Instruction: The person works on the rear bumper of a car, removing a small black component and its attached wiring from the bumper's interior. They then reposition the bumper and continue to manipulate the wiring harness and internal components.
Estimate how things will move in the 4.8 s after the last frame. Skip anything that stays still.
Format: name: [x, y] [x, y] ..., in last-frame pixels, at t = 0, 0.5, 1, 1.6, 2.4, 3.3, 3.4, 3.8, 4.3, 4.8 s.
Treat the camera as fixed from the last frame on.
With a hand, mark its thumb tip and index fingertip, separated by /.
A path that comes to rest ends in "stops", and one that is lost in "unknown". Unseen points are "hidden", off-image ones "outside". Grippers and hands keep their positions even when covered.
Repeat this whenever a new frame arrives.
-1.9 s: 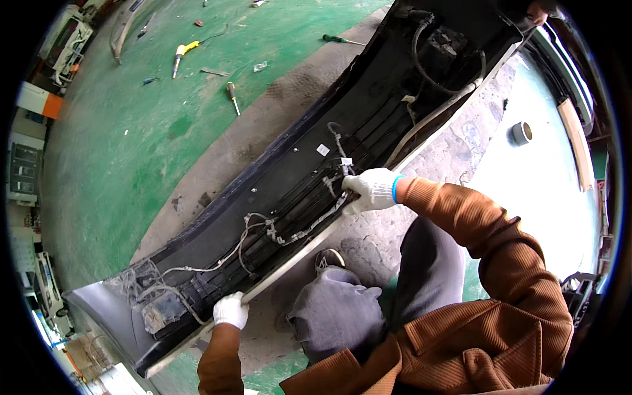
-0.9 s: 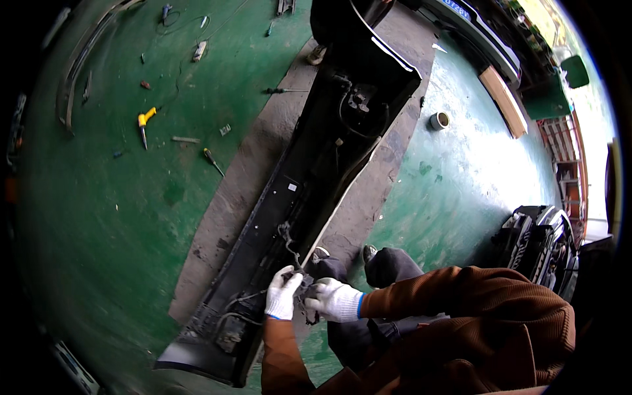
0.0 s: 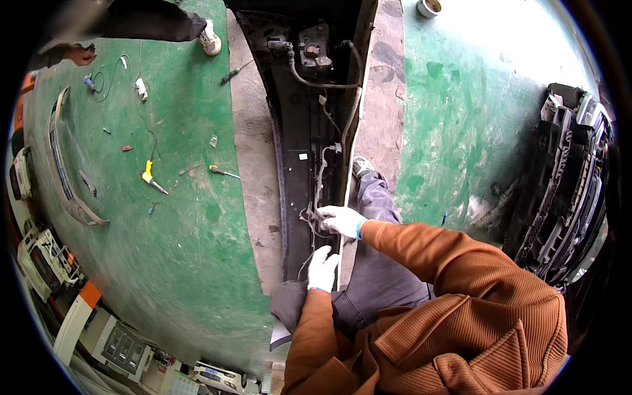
gray wiring harness with small black component: [314, 219] [319, 190] [299, 214] [248, 246] [271, 225] [290, 164] [296, 160] [292, 157] [320, 164] [308, 241]
left hand: [336, 257]/[328, 246] [237, 198]/[239, 195] [211, 191]/[216, 190] [240, 201]/[244, 185] [257, 184]/[265, 175] [286, 120]/[293, 113] [291, 119]/[295, 113] [291, 121]/[299, 111] [318, 124]/[326, 116] [359, 95]/[360, 88]
right hand: [324, 222]/[316, 212] [323, 204]/[320, 197] [279, 248]/[276, 237] [251, 299]/[252, 292] [280, 262]/[280, 260] [300, 169]/[305, 164] [303, 159]/[303, 161] [298, 158]/[301, 158] [320, 165]/[324, 164] [350, 163]/[358, 160]

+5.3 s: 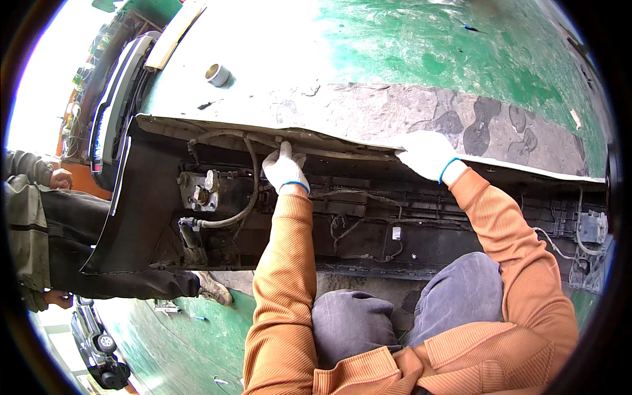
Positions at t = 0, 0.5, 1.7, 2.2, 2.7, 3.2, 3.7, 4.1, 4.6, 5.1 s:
car bumper with black interior: [385, 212] [384, 213] [366, 229] [451, 206] [475, 205] [546, 280] stops
gray wiring harness with small black component: [397, 249] [397, 249] [397, 249] [397, 249] [397, 249] [397, 249] [489, 224] [492, 247] [531, 268] [530, 270]
left hand: [284, 142]/[286, 144] [280, 137]/[282, 139] [305, 144]/[303, 146] [267, 138]/[276, 133] [292, 155]/[292, 145] [360, 210]/[347, 192] [339, 192]/[333, 192] [336, 189]/[332, 182] [482, 258]/[497, 226] [505, 215]/[507, 215]
right hand: [400, 155]/[396, 141] [402, 159]/[399, 148] [303, 134]/[297, 123] [299, 141]/[298, 132] [317, 131]/[312, 117] [520, 195]/[517, 185] [509, 250]/[508, 243] [508, 266]/[498, 272] [507, 283]/[498, 282] [510, 297]/[503, 296]

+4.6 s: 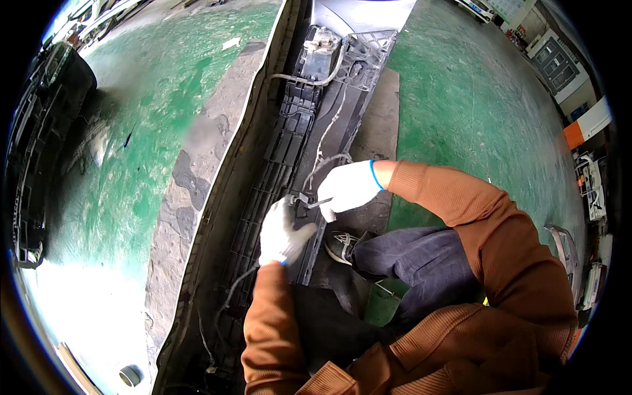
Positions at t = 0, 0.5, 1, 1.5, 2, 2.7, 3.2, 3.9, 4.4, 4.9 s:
gray wiring harness with small black component: [321, 173] [324, 173] [304, 156] [310, 153] [313, 131] [293, 147] [303, 127] [345, 135] [364, 145] [349, 132]
left hand: [308, 229]/[279, 204] [269, 194]/[270, 190] [249, 192]/[253, 190] [253, 195]/[253, 191] [258, 196]/[259, 195] [258, 190]/[252, 180] [258, 188]/[253, 178] [218, 202]/[206, 188] [276, 213]/[273, 208] [295, 194]/[292, 199]
right hand: [332, 210]/[331, 220] [359, 196]/[358, 203] [361, 138]/[348, 129] [371, 102]/[353, 116] [369, 117]/[340, 112] [358, 134]/[330, 132] [374, 101]/[347, 86] [380, 122]/[394, 130] [417, 150]/[413, 147] [378, 137]/[376, 129]

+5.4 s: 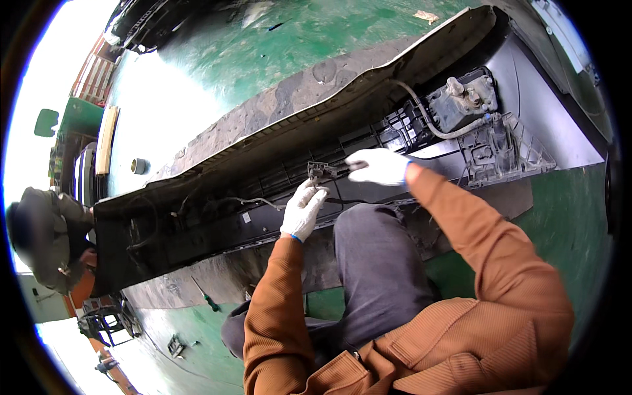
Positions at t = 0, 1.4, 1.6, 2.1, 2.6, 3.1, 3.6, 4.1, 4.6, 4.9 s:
gray wiring harness with small black component: [341, 200] [337, 179] [356, 191] [365, 203] [368, 193] stops
left hand: [323, 195]/[326, 193] [312, 157]/[320, 153] [333, 178]/[338, 183] [341, 185]/[341, 186] [343, 176]/[345, 178] [339, 171]/[340, 172] [340, 172]/[342, 175] [337, 168]/[345, 176] stops
right hand: [356, 177]/[354, 163] [336, 146]/[337, 149] [349, 172]/[352, 176] [356, 178]/[359, 181] [360, 166]/[362, 169] [356, 165]/[359, 168] stops

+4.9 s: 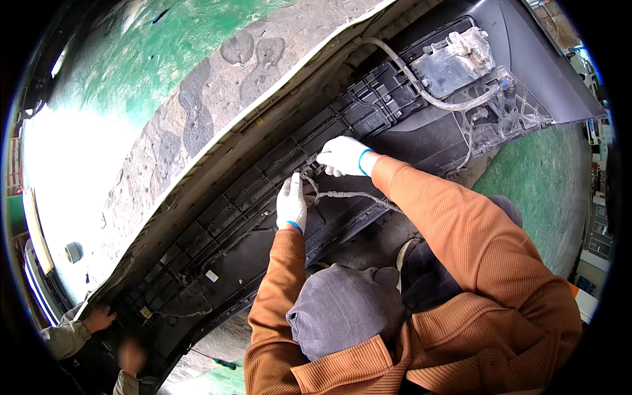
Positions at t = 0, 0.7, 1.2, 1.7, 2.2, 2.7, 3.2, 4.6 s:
left hand: [295, 174]/[307, 174] [295, 173]/[307, 175] [295, 174]/[307, 175] [297, 175]/[308, 175] [302, 177]/[308, 181] [305, 184]/[309, 178] stops
right hand: [318, 159]/[323, 165] [319, 158]/[328, 164] [322, 160]/[327, 166] [318, 163]/[328, 169] [319, 163]/[329, 158] [318, 165]/[326, 161] [318, 165]/[326, 165] [312, 175]/[299, 168]

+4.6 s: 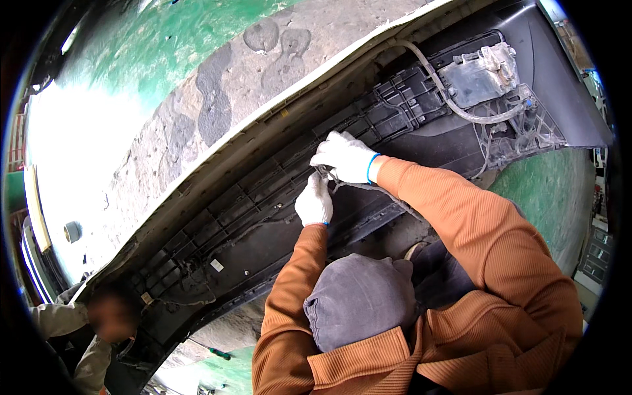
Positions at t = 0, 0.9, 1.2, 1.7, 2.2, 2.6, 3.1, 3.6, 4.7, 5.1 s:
left hand: [325, 179]/[320, 176] [320, 175]/[323, 172] stops
right hand: [329, 171]/[316, 163] [330, 174]/[315, 161] [347, 167]/[334, 144] [341, 170]/[334, 152] [350, 163]/[332, 152] [346, 167]/[332, 153] [343, 167]/[329, 154] [344, 162]/[332, 149] [333, 163]/[338, 150] [331, 163]/[334, 149]

